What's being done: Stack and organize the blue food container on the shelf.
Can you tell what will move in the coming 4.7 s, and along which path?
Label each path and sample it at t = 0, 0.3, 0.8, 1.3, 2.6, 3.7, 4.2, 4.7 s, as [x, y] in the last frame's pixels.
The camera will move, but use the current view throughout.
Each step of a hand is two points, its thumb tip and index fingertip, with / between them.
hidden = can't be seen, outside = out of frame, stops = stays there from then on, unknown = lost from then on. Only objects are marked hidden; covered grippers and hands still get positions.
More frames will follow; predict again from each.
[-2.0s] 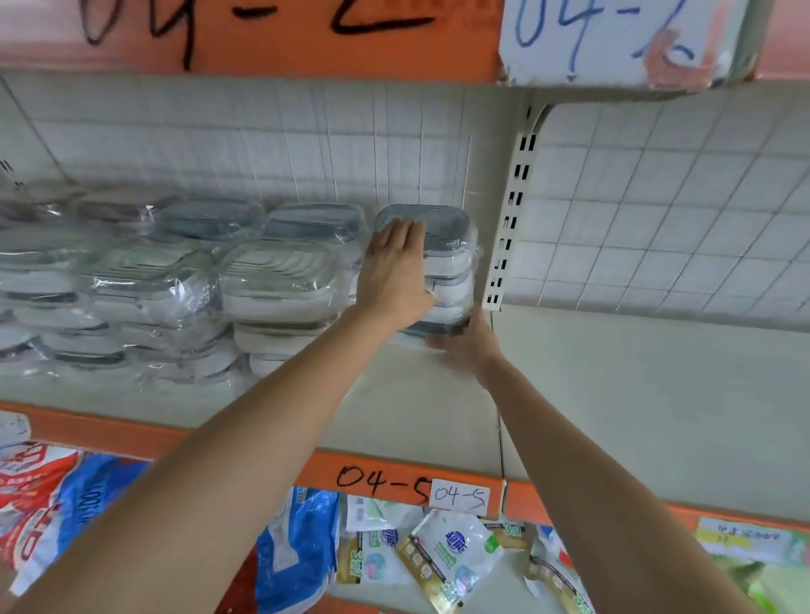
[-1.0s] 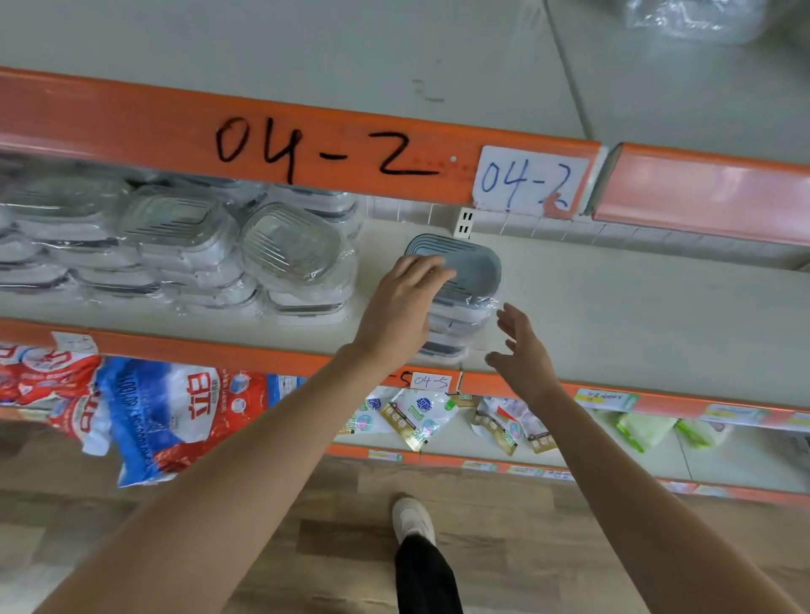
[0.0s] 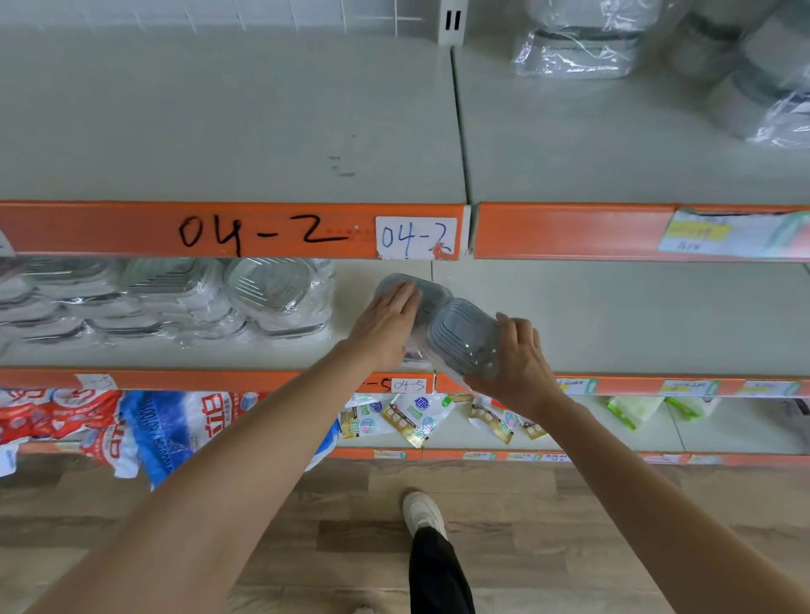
blue-lidded food container in plastic wrap: [463, 339] [496, 359] [433, 376] [164, 408] [647, 116] [653, 113] [730, 83] [730, 83]
blue-lidded food container in plastic wrap: [411, 304] [416, 306] [340, 349] outside outside [711, 29] [690, 31] [660, 32]
left hand: [401, 339]/[415, 279] [396, 331]/[425, 270] [336, 382]/[342, 311] [28, 487]/outside [667, 88]/outside [582, 130]/[556, 65] [608, 70]/[612, 2] [553, 84]/[552, 1]
right hand: [462, 376]/[493, 317] [494, 399]/[524, 348] [441, 413]/[464, 350] [219, 441]/[234, 331] [729, 81]/outside outside/[708, 23] outside [630, 77]/[628, 3]

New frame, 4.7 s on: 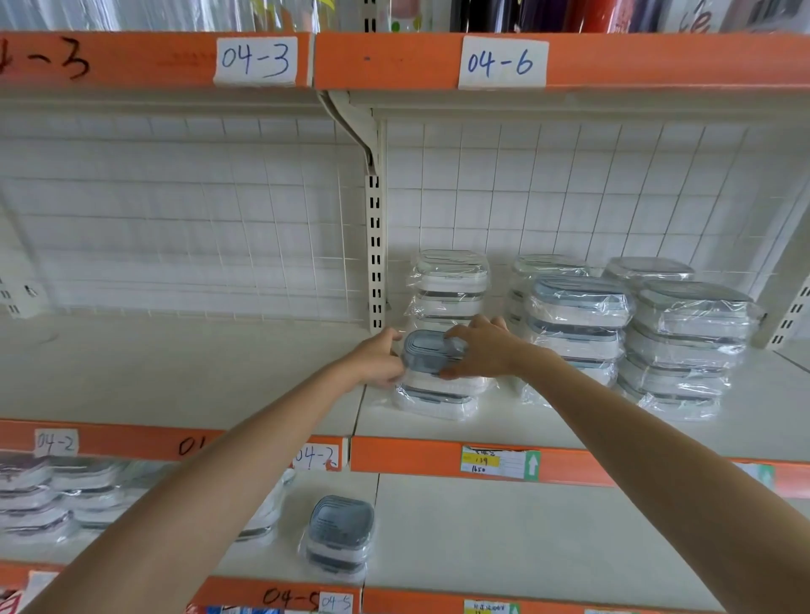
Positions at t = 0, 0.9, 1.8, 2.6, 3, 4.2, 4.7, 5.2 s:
blue-lidded food container in plastic wrap: [439, 358] [452, 351] [456, 363] stops
blue-lidded food container in plastic wrap: [340, 527] [340, 527] [340, 527] [332, 521] [333, 526] [423, 612] outside [288, 517]
blue-lidded food container in plastic wrap: [338, 560] [338, 560] [338, 560] [338, 560] [338, 560] [333, 558] outside [186, 504]
left hand: [396, 375]/[403, 335] [428, 370]/[424, 340] [206, 529]/[212, 507] [285, 601]/[281, 577] [286, 613]/[282, 590] [337, 581]/[358, 524] outside/[234, 585] [186, 554]/[205, 464]
right hand: [433, 374]/[441, 336] [461, 366]/[454, 333] [270, 551]/[257, 521] [336, 548]/[348, 500] [340, 551]/[347, 511] outside/[446, 584] outside/[340, 587] [273, 578]/[327, 477]

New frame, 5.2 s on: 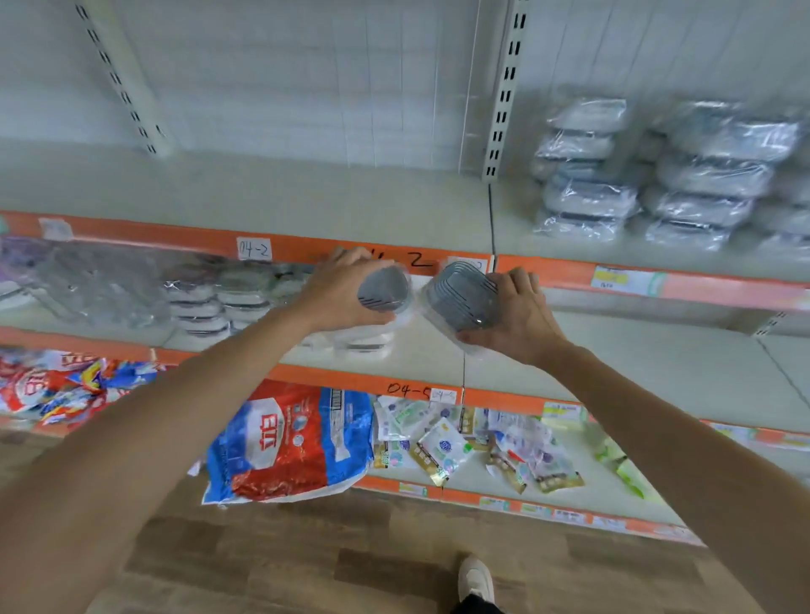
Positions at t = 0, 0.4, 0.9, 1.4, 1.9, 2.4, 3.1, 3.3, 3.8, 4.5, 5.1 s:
blue-lidded food container in plastic wrap: [462, 301] [553, 201] [599, 149] [593, 171] stops
blue-lidded food container in plastic wrap: [373, 292] [458, 201] [514, 135] [599, 135] [600, 135] [595, 138] [609, 132] stops
left hand: [396, 316]/[393, 260] [484, 217]/[486, 163] [547, 141]/[546, 95] [647, 126]/[634, 101] [588, 156]/[567, 98] [581, 166]/[566, 125] [569, 167]/[562, 132] [538, 183]/[536, 151] [377, 234]/[371, 226] [330, 355]/[325, 336] [356, 348]/[348, 334]
right hand: [458, 337]/[487, 278] [546, 236]/[577, 173] [609, 162]/[593, 124] [677, 116]/[649, 82] [628, 134]/[614, 105] [620, 142]/[615, 111] [625, 149]/[636, 85] [597, 148]/[593, 102] [446, 240]/[432, 215] [373, 358]/[381, 325] [363, 327]/[391, 293]

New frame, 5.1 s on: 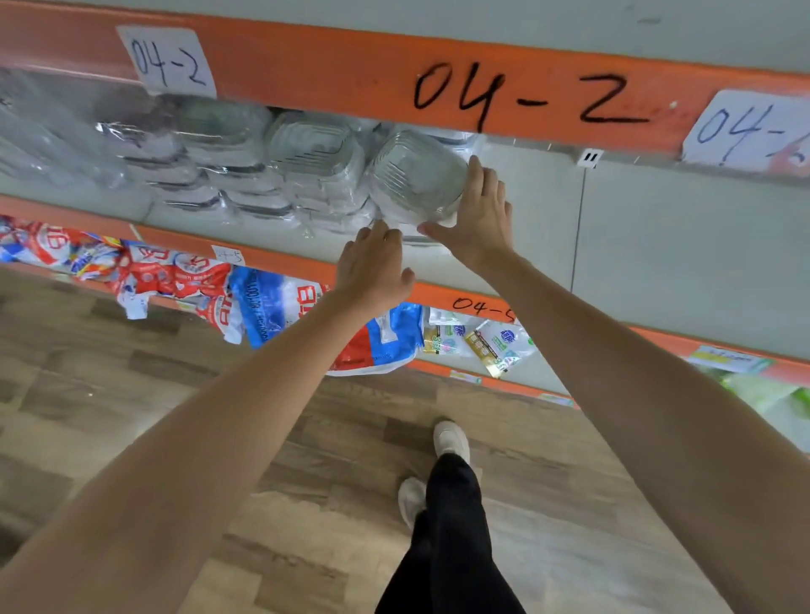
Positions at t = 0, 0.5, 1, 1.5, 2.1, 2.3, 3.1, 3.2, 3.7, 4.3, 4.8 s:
green-lidded food container in plastic wrap: [419, 176] [502, 234] [551, 275] [529, 280] [521, 282] [514, 293] [511, 290] [544, 247] outside outside outside
green-lidded food container in plastic wrap: [430, 198] [430, 198] [430, 198] [437, 184] [452, 220] [457, 258] [305, 305] [259, 233] hidden outside outside
left hand: [408, 260]/[394, 233] [426, 251]/[417, 215] [443, 219]/[442, 154] [439, 216]/[436, 153] [450, 242]/[464, 196] [473, 289]/[467, 230] [376, 308]/[377, 183] [375, 262]/[367, 90] outside outside outside
right hand: [420, 223]/[472, 155] [492, 281]/[544, 235] [531, 319]/[584, 277] [516, 321]/[561, 277] [511, 320]/[553, 278] [505, 331]/[546, 288] [547, 378]/[555, 218] [591, 358]/[606, 151] [747, 90]/outside outside outside

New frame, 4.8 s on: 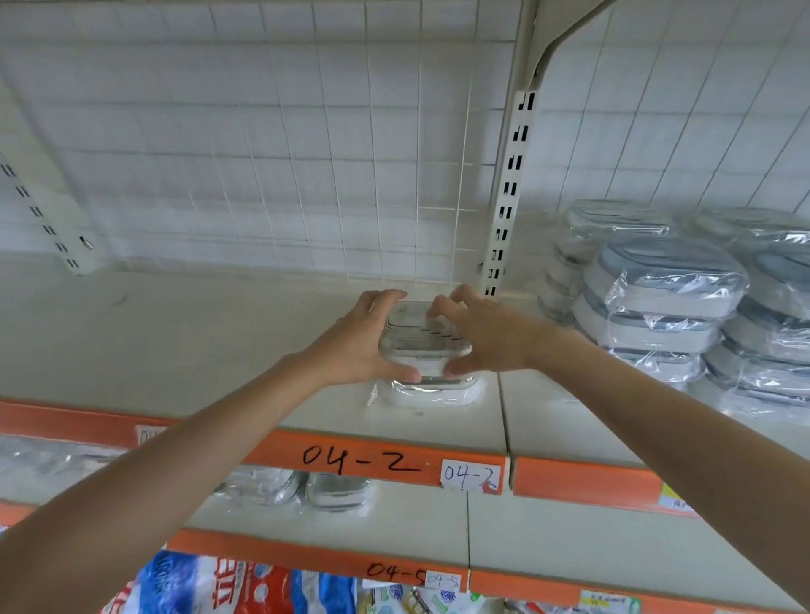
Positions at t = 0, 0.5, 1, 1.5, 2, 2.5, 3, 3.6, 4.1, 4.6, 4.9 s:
green-lidded food container in plastic wrap: [430, 384] [468, 327] stops
green-lidded food container in plastic wrap: [427, 339] [469, 288] [469, 287] [467, 299] stops
green-lidded food container in plastic wrap: [338, 485] [338, 485] [338, 485] [338, 485] [338, 485] [338, 485] [338, 485] [350, 497] [409, 529] [407, 536] [396, 576]
green-lidded food container in plastic wrap: [338, 504] [338, 504] [338, 504] [338, 504] [338, 504] [338, 504] [338, 504] [338, 504] [340, 485] [353, 506] [344, 538]
left hand: [423, 377]/[408, 293] [454, 326]/[452, 260] [429, 314]/[418, 277] [326, 357]/[317, 341] [235, 544]/[237, 508] [308, 563]/[305, 530] [327, 529]/[315, 505] [327, 520]/[322, 492] [337, 508]/[334, 459] [359, 541]/[342, 483] [341, 569]/[337, 509]
right hand: [441, 372]/[430, 316] [482, 311]/[478, 272] [480, 308]/[484, 267] [389, 363]/[365, 349] [277, 546]/[268, 523] [343, 565]/[346, 532] [353, 508]/[358, 466] [355, 527]/[380, 471] [414, 565]/[429, 506] [411, 569]/[427, 512] outside/[418, 549]

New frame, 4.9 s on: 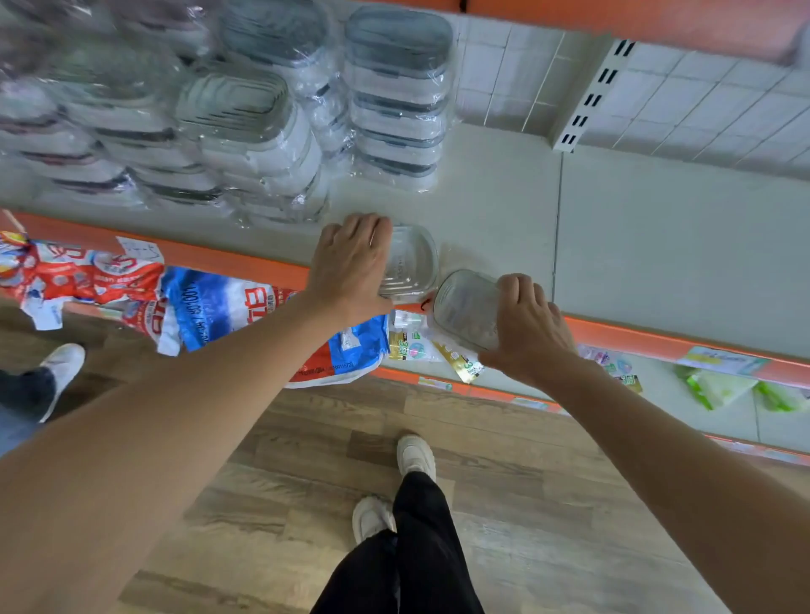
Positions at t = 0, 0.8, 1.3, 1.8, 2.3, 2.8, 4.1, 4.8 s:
green-lidded food container in plastic wrap: [470, 311] [166, 143] hidden hidden hidden hidden hidden hidden
green-lidded food container in plastic wrap: [396, 263] outside hidden hidden hidden hidden hidden hidden
left hand: [390, 300]/[384, 229] outside unknown
right hand: [480, 352]/[496, 287] [356, 322]/outside unknown

